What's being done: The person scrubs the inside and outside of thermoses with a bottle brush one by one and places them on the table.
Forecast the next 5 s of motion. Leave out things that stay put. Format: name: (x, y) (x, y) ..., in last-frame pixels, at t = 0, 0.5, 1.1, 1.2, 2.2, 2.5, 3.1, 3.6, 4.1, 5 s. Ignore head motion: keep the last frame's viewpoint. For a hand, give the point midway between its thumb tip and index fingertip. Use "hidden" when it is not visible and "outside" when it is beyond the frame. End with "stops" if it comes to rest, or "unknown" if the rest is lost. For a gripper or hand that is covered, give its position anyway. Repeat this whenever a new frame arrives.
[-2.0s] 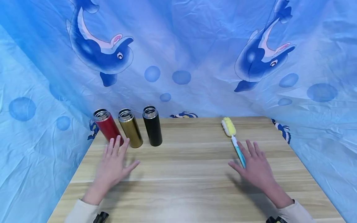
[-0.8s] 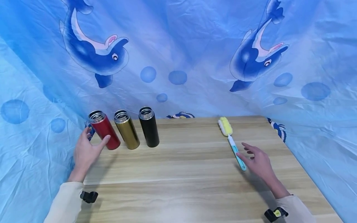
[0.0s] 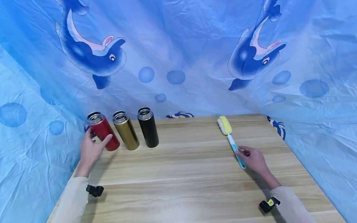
red thermos: (104, 132) (104, 132) (104, 132) (104, 132) (103, 135) (100, 138) (100, 146) (113, 147) (124, 146) (150, 146)
yellow sponge bottle brush with teal handle: (231, 141) (231, 141) (231, 141) (231, 140) (233, 138) (234, 138) (236, 134) (239, 132) (235, 129) (228, 128)
left hand: (96, 131) (95, 131) (94, 131) (94, 131) (96, 134) (93, 137) (94, 147) (106, 148) (119, 145) (145, 146)
right hand: (236, 150) (235, 152) (236, 152) (236, 151) (242, 148) (245, 146) (250, 138) (256, 130) (254, 123) (240, 113)

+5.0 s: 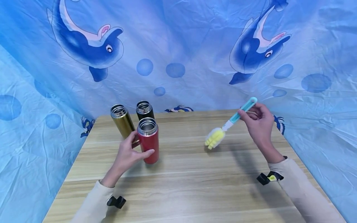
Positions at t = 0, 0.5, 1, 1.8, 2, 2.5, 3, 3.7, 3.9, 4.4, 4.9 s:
red thermos: (149, 141) (160, 141) (167, 142) (173, 142) (174, 142) (176, 144) (177, 146) stops
yellow sponge bottle brush with teal handle: (229, 124) (228, 117) (225, 107) (216, 84) (210, 81) (193, 84) (189, 89) (188, 95) (187, 97) (185, 100) (184, 106)
left hand: (144, 141) (155, 141) (164, 141) (171, 140) (171, 140) (173, 142) (175, 144) stops
right hand: (241, 108) (238, 99) (233, 84) (228, 52) (222, 45) (200, 47) (191, 53) (187, 61) (186, 64) (183, 68) (180, 77)

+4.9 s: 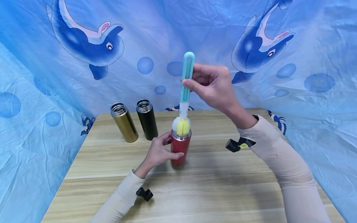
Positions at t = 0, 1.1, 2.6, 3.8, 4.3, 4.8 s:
yellow sponge bottle brush with teal handle: (184, 105) (183, 116) (180, 127) (180, 128) (181, 127) (183, 123)
right hand: (181, 76) (181, 93) (178, 110) (177, 112) (178, 110) (182, 104)

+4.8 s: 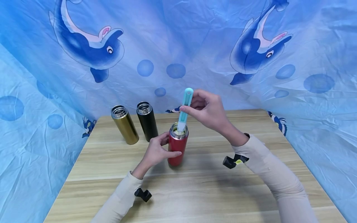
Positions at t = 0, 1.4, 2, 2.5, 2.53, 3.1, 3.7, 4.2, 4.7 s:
yellow sponge bottle brush with teal handle: (182, 125) (182, 125) (180, 127) (183, 123) (183, 123) (182, 124) (184, 121) (185, 118) (186, 116)
right hand: (181, 106) (183, 107) (183, 109) (186, 104) (187, 104) (186, 105) (189, 101) (192, 96) (194, 94)

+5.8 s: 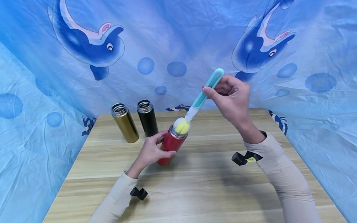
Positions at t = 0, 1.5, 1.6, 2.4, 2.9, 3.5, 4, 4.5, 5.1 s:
yellow sponge bottle brush with teal handle: (193, 111) (197, 105) (198, 105) (203, 102) (209, 97) (216, 101) (212, 105) (209, 104) (202, 102)
right hand: (204, 86) (214, 79) (215, 79) (223, 78) (233, 72) (243, 73) (234, 79) (232, 78) (222, 75)

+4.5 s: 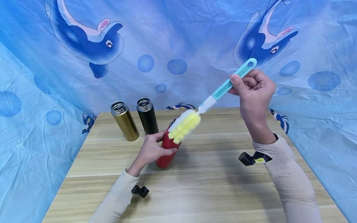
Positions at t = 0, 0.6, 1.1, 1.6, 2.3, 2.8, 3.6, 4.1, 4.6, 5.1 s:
yellow sponge bottle brush with teal handle: (210, 102) (203, 100) (196, 96) (194, 93) (201, 91) (207, 93) (211, 95) (213, 95) (217, 96) (217, 96)
right hand: (234, 74) (224, 71) (213, 67) (212, 66) (222, 67) (227, 70) (231, 71) (235, 71) (239, 71) (242, 72)

